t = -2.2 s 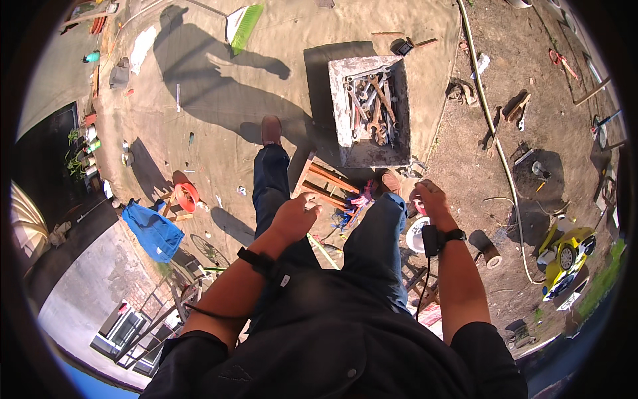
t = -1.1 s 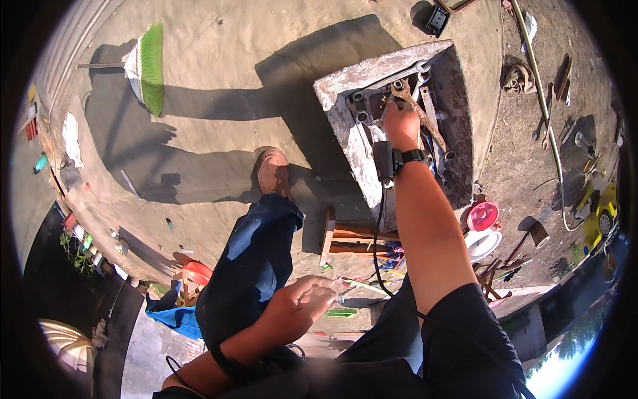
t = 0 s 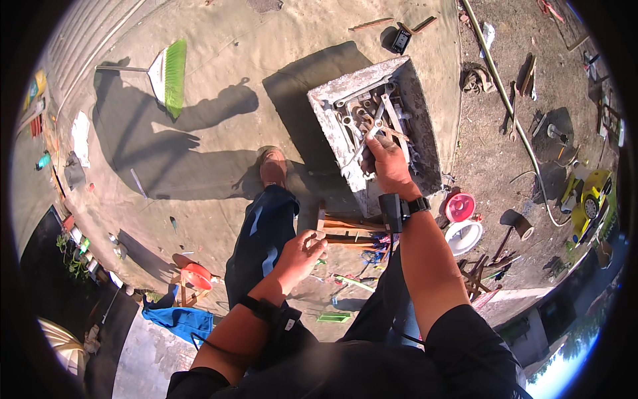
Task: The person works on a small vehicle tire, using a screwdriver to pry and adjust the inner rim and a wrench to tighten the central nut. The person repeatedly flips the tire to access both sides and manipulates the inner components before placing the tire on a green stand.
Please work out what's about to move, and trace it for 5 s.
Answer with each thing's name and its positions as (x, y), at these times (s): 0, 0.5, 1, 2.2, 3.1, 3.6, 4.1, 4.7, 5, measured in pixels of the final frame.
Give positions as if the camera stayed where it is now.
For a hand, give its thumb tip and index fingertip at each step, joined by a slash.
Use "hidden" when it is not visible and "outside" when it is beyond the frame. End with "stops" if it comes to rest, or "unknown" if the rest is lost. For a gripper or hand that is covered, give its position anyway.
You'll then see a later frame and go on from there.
silver combination wrench: (362, 147) (287, 324) outside (338, 388) (394, 386) (392, 378) (392, 378) (391, 379) (387, 382)
left hand: (325, 244)/(323, 238) (230, 313)/(251, 308) outside (336, 391)/(334, 385) (392, 387)/(394, 385) (393, 379)/(393, 377) (392, 379)/(393, 377) (391, 379)/(392, 378) (384, 383)/(388, 381)
right hand: (367, 138)/(364, 150) (345, 348)/(335, 329) outside (267, 365)/(266, 359) (351, 387)/(350, 380) (375, 380)/(370, 375) (374, 381)/(371, 378) (373, 380)/(371, 376) (372, 377)/(370, 372)

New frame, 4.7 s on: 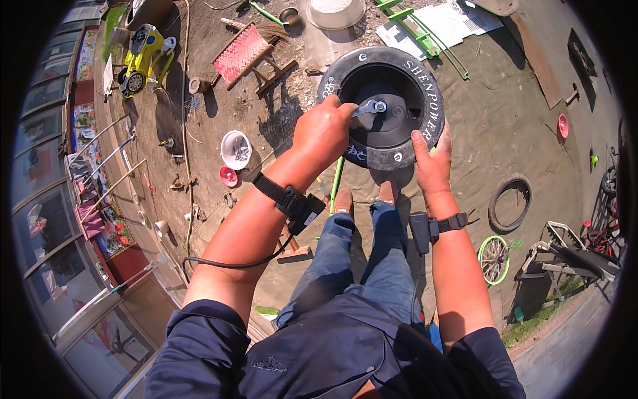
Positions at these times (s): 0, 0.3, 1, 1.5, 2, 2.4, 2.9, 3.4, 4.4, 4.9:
silver combination wrench: (356, 112) (312, 175) (294, 298) (284, 316) (275, 315) (267, 308) (257, 307) (246, 310) (236, 327) (229, 324)
left hand: (345, 122)/(352, 111) (312, 187)/(310, 175) (293, 303)/(296, 299) (283, 320)/(285, 314) (274, 318)/(279, 313) (266, 313)/(270, 308) (256, 314)/(260, 306) (246, 316)/(249, 310) (234, 330)/(237, 326) (226, 327)/(229, 323)
right hand: (414, 132)/(441, 115) (428, 126)/(447, 111) (438, 149)/(457, 143) (294, 220)/(307, 202) (309, 219)/(323, 212) (333, 220)/(345, 217) (330, 225)/(344, 222) (298, 263)/(312, 258) (315, 334)/(321, 329) (325, 350)/(327, 344)

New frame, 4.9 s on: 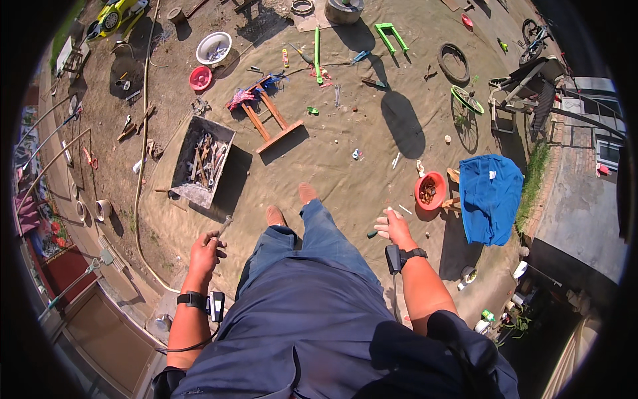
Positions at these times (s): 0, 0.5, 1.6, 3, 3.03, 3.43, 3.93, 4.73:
silver combination wrench: (220, 230) (212, 242) (210, 235) (224, 221) (225, 219) (266, 168) (348, 72) (426, 16)
left hand: (216, 238)/(219, 232) (208, 247)/(211, 242) (207, 239)/(211, 234) (222, 225)/(224, 220) (223, 223)/(225, 217) (259, 174)/(260, 166) (346, 71)/(343, 69) (428, 12)/(419, 13)
right hand: (390, 207)/(383, 210) (371, 218)/(365, 221) (372, 224)/(366, 225) (383, 220)/(376, 222) (385, 220)/(378, 222) (426, 198)/(417, 199) (463, 173)/(451, 176) (508, 96)/(499, 100)

